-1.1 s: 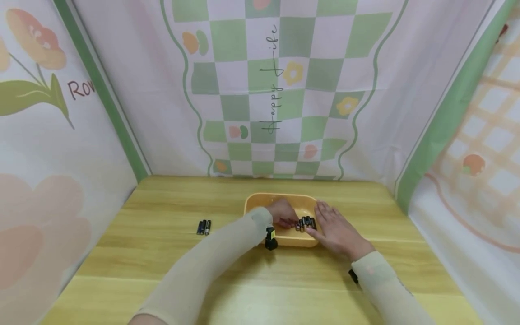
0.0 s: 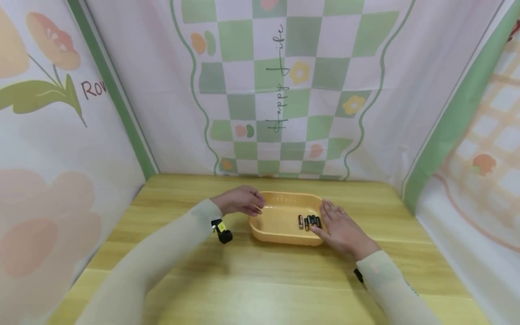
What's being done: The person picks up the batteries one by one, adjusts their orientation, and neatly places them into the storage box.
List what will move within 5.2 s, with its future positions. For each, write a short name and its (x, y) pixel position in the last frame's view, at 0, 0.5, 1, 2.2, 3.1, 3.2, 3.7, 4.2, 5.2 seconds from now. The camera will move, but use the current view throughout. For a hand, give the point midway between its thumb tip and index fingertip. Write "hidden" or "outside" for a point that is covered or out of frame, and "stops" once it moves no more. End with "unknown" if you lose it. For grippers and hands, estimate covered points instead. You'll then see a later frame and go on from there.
black and blue battery: (206, 224) (206, 224) (206, 224) (206, 225) (201, 225) (201, 225) (197, 223) (196, 219) (210, 204)
left hand: (275, 204) (257, 201) (241, 204) (217, 220) (212, 223) (211, 223) (209, 220) (208, 220) (222, 201)

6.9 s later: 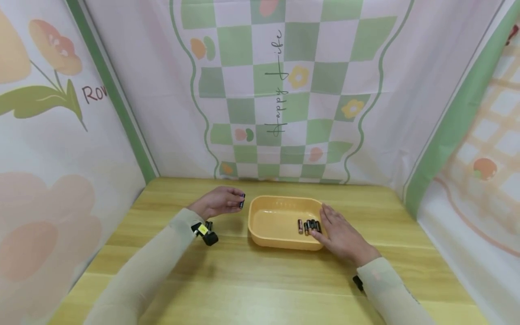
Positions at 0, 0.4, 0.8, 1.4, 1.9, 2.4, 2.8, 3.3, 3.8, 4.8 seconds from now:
black and blue battery: (242, 201) (250, 200) (262, 204) (274, 209) (280, 212) (286, 213) (291, 216) (295, 219) (297, 226) (298, 228)
left hand: (255, 197) (262, 197) (274, 201) (287, 206) (293, 210) (300, 210) (305, 213) (307, 218) (310, 223) (312, 225)

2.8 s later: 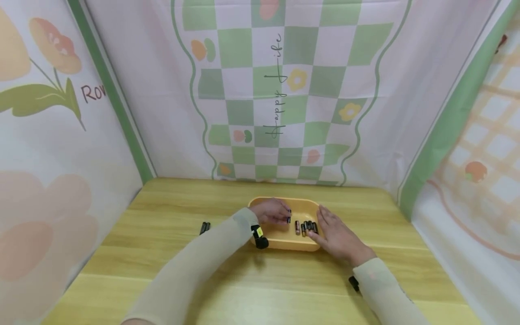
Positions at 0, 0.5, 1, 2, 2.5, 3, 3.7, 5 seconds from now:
black and blue battery: (289, 217) (293, 220) (294, 227) stops
left hand: (302, 214) (305, 219) (307, 224) (309, 226) (308, 226) (306, 225) (288, 214) (240, 207)

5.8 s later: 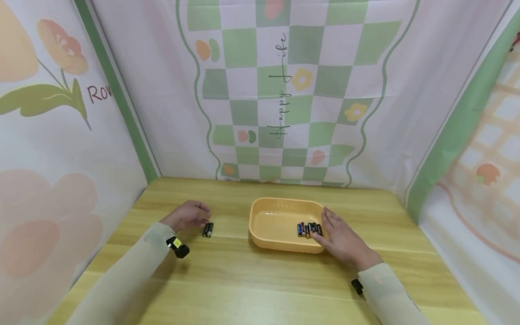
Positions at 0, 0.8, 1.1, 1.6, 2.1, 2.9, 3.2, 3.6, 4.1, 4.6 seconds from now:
black battery: (206, 230) (206, 230) (206, 230) (205, 230) (204, 229) (207, 223) (212, 221) (214, 220) (213, 221) (215, 213)
black and silver battery: (210, 230) (210, 230) (210, 230) (210, 230) (210, 230) (215, 232) (231, 240) (247, 248) stops
left hand: (221, 213) (216, 225) (216, 225) (218, 227) (216, 227) (216, 218) (220, 223) (224, 221) (226, 218) (226, 209)

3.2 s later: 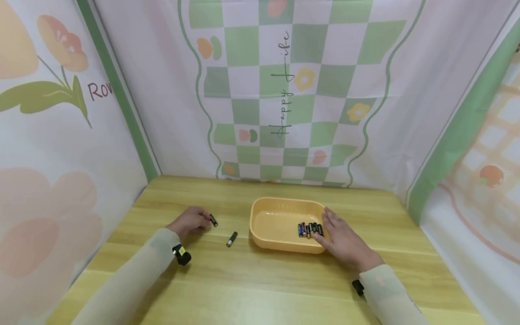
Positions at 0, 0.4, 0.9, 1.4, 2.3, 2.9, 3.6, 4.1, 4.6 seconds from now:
black battery: (213, 220) (215, 219) (214, 220) (216, 212) (227, 203) (240, 201) (257, 198) (266, 203) (277, 209)
black and silver battery: (232, 239) (248, 250) stops
left hand: (221, 223) (224, 221) (227, 217) (227, 209) (239, 199) (252, 197) (269, 195) (279, 199) (290, 205)

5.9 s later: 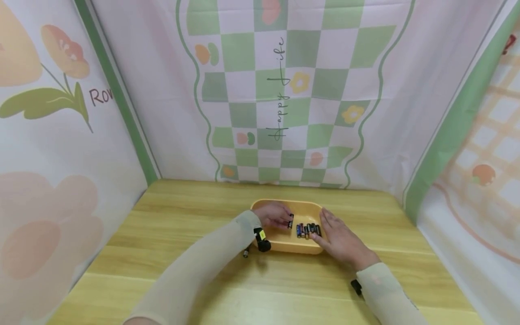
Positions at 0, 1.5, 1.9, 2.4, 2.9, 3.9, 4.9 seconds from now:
black battery: (290, 221) (295, 231) stops
left hand: (304, 218) (305, 229) (302, 226) (295, 210) (271, 212) (254, 242) (256, 246)

